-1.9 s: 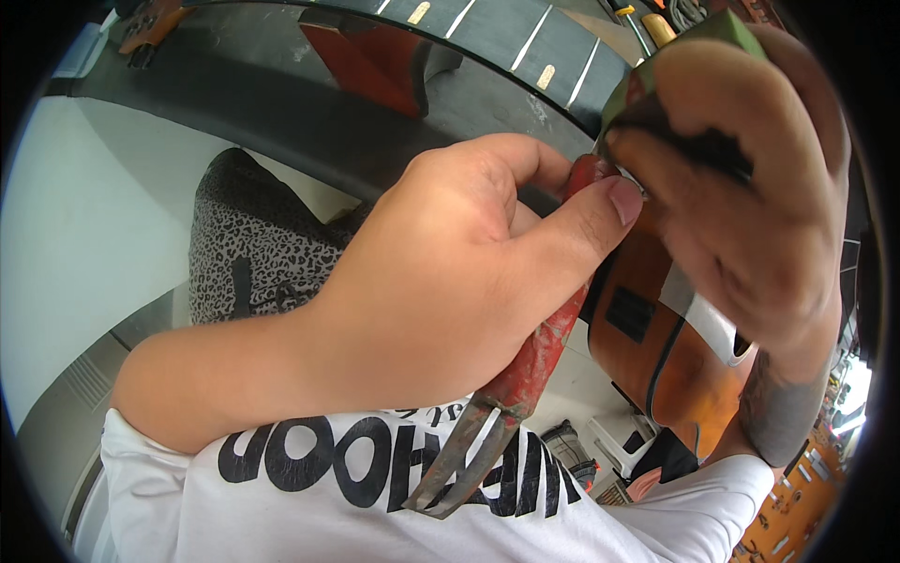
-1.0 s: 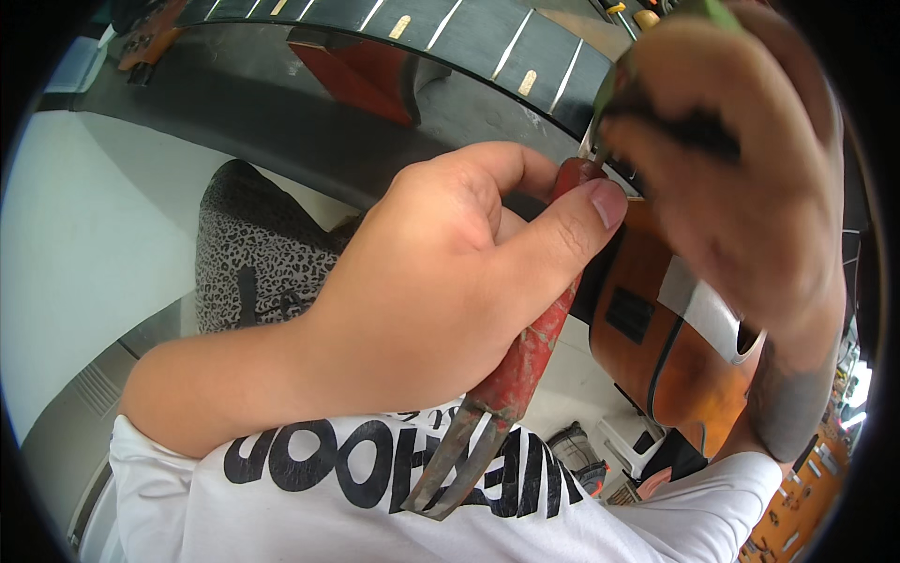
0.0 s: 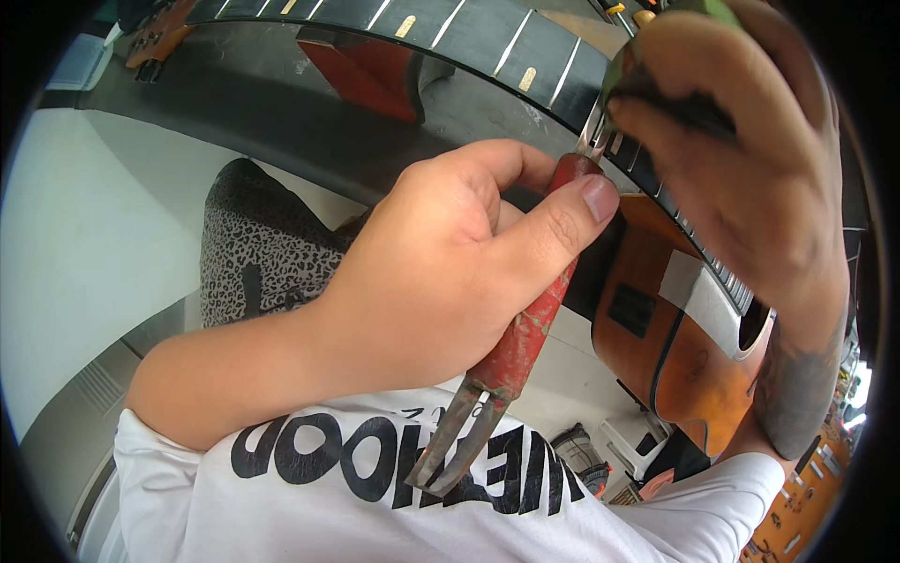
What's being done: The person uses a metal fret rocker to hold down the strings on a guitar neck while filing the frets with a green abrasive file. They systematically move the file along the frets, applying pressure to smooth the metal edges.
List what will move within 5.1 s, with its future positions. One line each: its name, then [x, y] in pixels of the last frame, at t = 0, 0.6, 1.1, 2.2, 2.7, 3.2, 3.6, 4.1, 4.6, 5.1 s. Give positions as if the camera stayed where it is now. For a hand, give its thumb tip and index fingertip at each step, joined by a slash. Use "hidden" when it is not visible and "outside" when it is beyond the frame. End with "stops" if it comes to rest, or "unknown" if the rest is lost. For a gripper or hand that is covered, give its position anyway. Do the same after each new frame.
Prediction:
red-handled metal fret guard: [532, 321] [532, 328] [532, 334] [534, 329] [531, 325] [322, 268] [139, 150] [79, 82] [300, 308] [536, 316]
green and dark abrasive pad: [669, 87] [671, 91] [669, 92] [662, 91] [670, 59] hidden [822, 468] hidden hidden hidden
left hand: [596, 188]/[579, 222] [596, 207]/[577, 229] [601, 201]/[577, 228] [604, 199]/[582, 231] [590, 191]/[577, 223] [277, 162]/[394, 167] [95, 77]/[208, 48] unknown
right hand: [684, 173]/[647, 118] [688, 170]/[656, 116] [685, 163]/[655, 108] [688, 181]/[654, 115] [684, 139]/[658, 75] unknown

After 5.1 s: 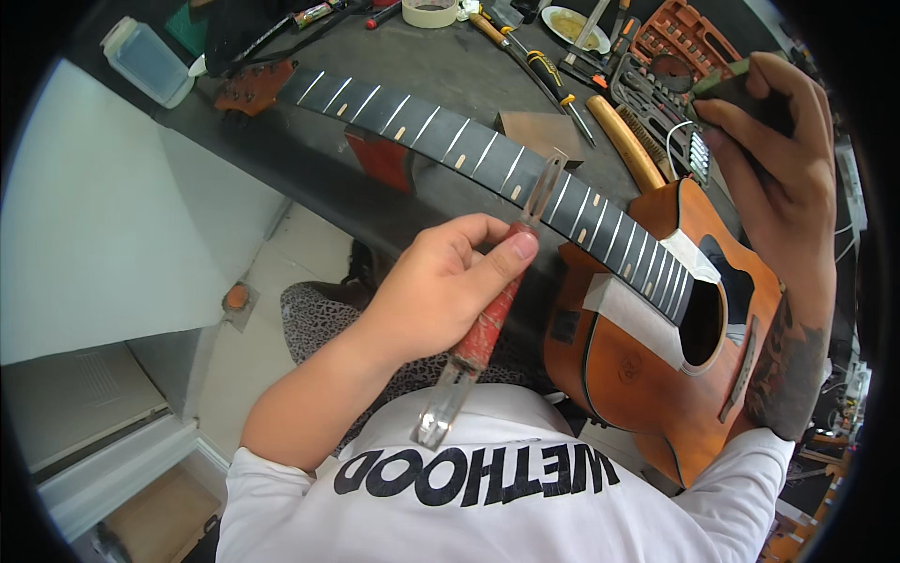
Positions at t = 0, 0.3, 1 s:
red-handled metal fret guard: [492, 307] [471, 277] [479, 273]
green and dark abrasive pad: [745, 101] [741, 105] [571, 108]
left hand: [521, 239]/[526, 256] [504, 199]/[503, 237] [506, 191]/[511, 227]
right hand: [740, 134]/[727, 102] [729, 143]/[718, 113] [586, 160]/[560, 131]

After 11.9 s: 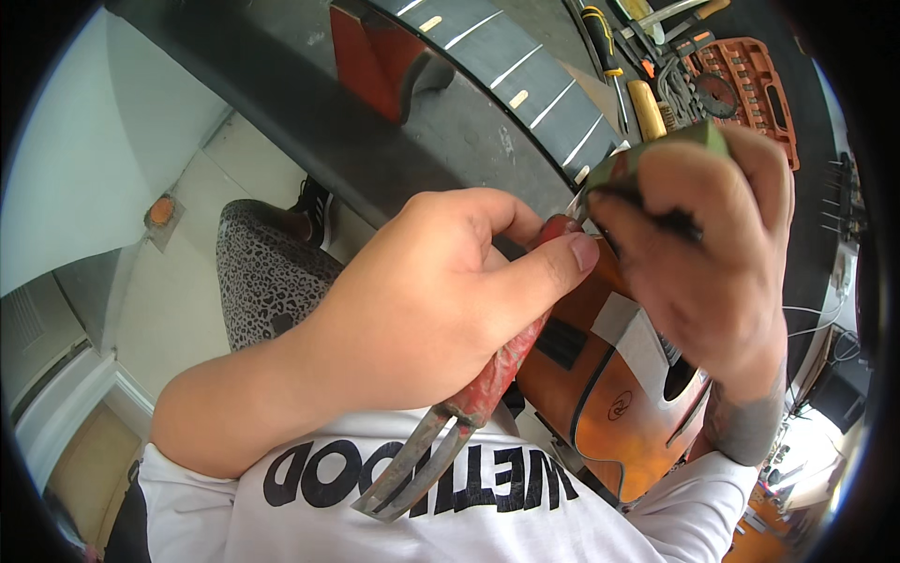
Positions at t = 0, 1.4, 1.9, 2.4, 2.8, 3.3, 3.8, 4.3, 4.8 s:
red-handled metal fret guard: [509, 352] [516, 350] [516, 346] [512, 339] [518, 338] [505, 325] [499, 321] [493, 320] [495, 313]
green and dark abrasive pad: [655, 180] [654, 162] [658, 151] [659, 134] [786, 191] [835, 288] [826, 294] [806, 278] [785, 263]
left hand: [583, 244]/[549, 276] [586, 239]/[545, 268] [592, 244]/[547, 272] [584, 237]/[541, 270] [590, 237]/[548, 271] [580, 236]/[547, 267] [577, 237]/[553, 259] [571, 233]/[548, 254] [574, 229]/[548, 254]
right hand: [652, 239]/[630, 195] [652, 209]/[628, 165] [660, 214]/[630, 174] [656, 200]/[634, 157] [765, 188]/[768, 133] unknown

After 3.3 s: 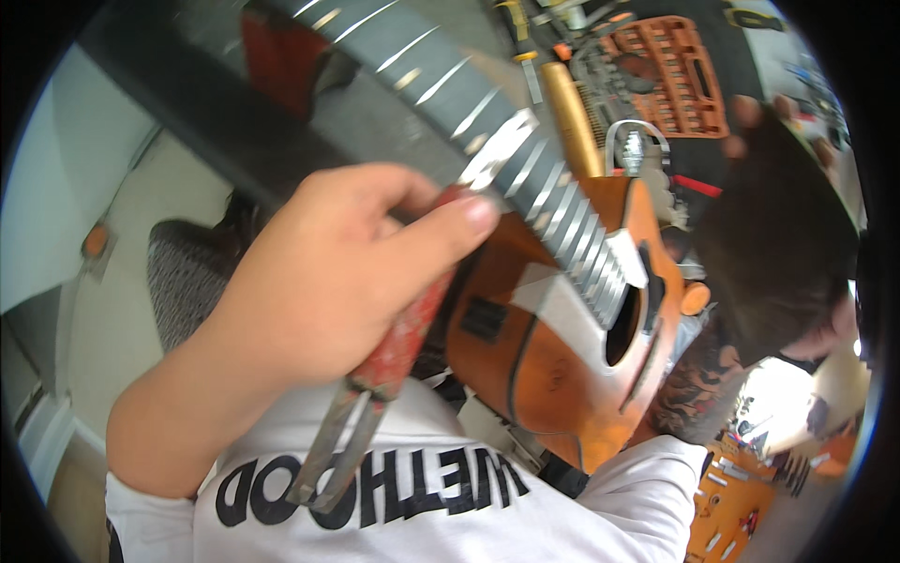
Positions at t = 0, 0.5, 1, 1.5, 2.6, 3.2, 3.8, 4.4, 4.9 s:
red-handled metal fret guard: [415, 312] [407, 309] [401, 309] [401, 301] [435, 328] [441, 339] [439, 322] [438, 320] [447, 341]
green and dark abrasive pad: [773, 232] [764, 240] [738, 228] [712, 215] [592, 203] [648, 192] [715, 152] [667, 204] [603, 185]
left hand: [479, 213]/[453, 250] [475, 214]/[458, 242] [469, 212]/[452, 237] [471, 207]/[452, 237] [493, 215]/[466, 252] [504, 210]/[468, 253] [497, 210]/[467, 249] [495, 215]/[466, 244] [508, 213]/[473, 251]
right hand: [815, 256]/[773, 109] [839, 275]/[781, 126] [818, 245]/[745, 117] [804, 211]/[769, 124] [593, 219]/[571, 148] [620, 198]/[608, 147] [738, 142]/[725, 118] [657, 208]/[639, 155] [606, 180]/[562, 148]

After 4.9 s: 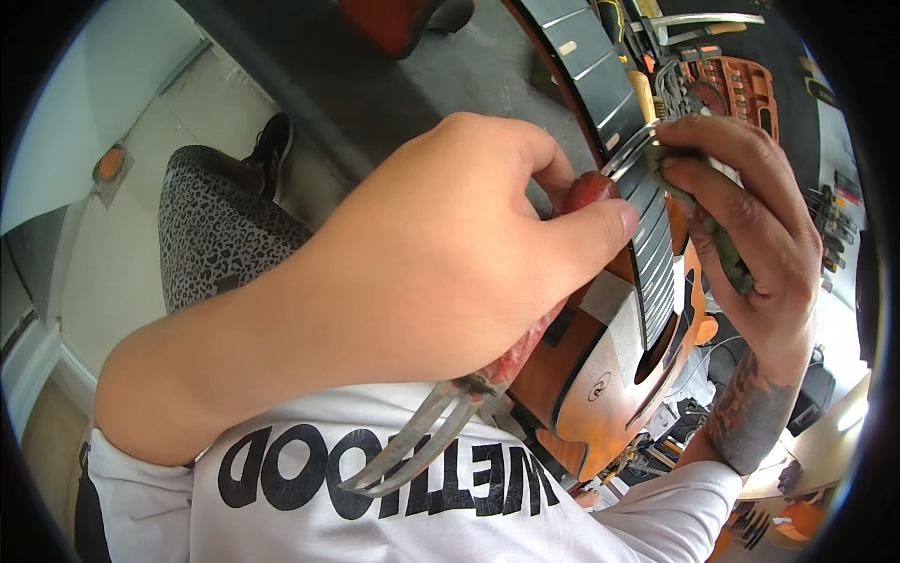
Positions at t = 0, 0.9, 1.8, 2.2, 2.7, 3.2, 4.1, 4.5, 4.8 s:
red-handled metal fret guard: [532, 335] [534, 365] [536, 332] [533, 306] [537, 287] [540, 289] [553, 341] [560, 355] [560, 367]
green and dark abrasive pad: [703, 214] [679, 212] [791, 217] [787, 276] [770, 393] [778, 428] [712, 238] [697, 242] [697, 250]
left hand: [630, 218]/[571, 244] [628, 217]/[566, 238] [633, 221]/[569, 246] [638, 212]/[568, 228] [643, 203]/[579, 216] [647, 204]/[588, 222] [620, 219]/[573, 258] [620, 219]/[575, 257] [623, 228]/[575, 266]
right hand: [701, 209]/[681, 169] [680, 219]/[655, 166] [790, 208]/[787, 158] [797, 277]/[806, 225] unknown

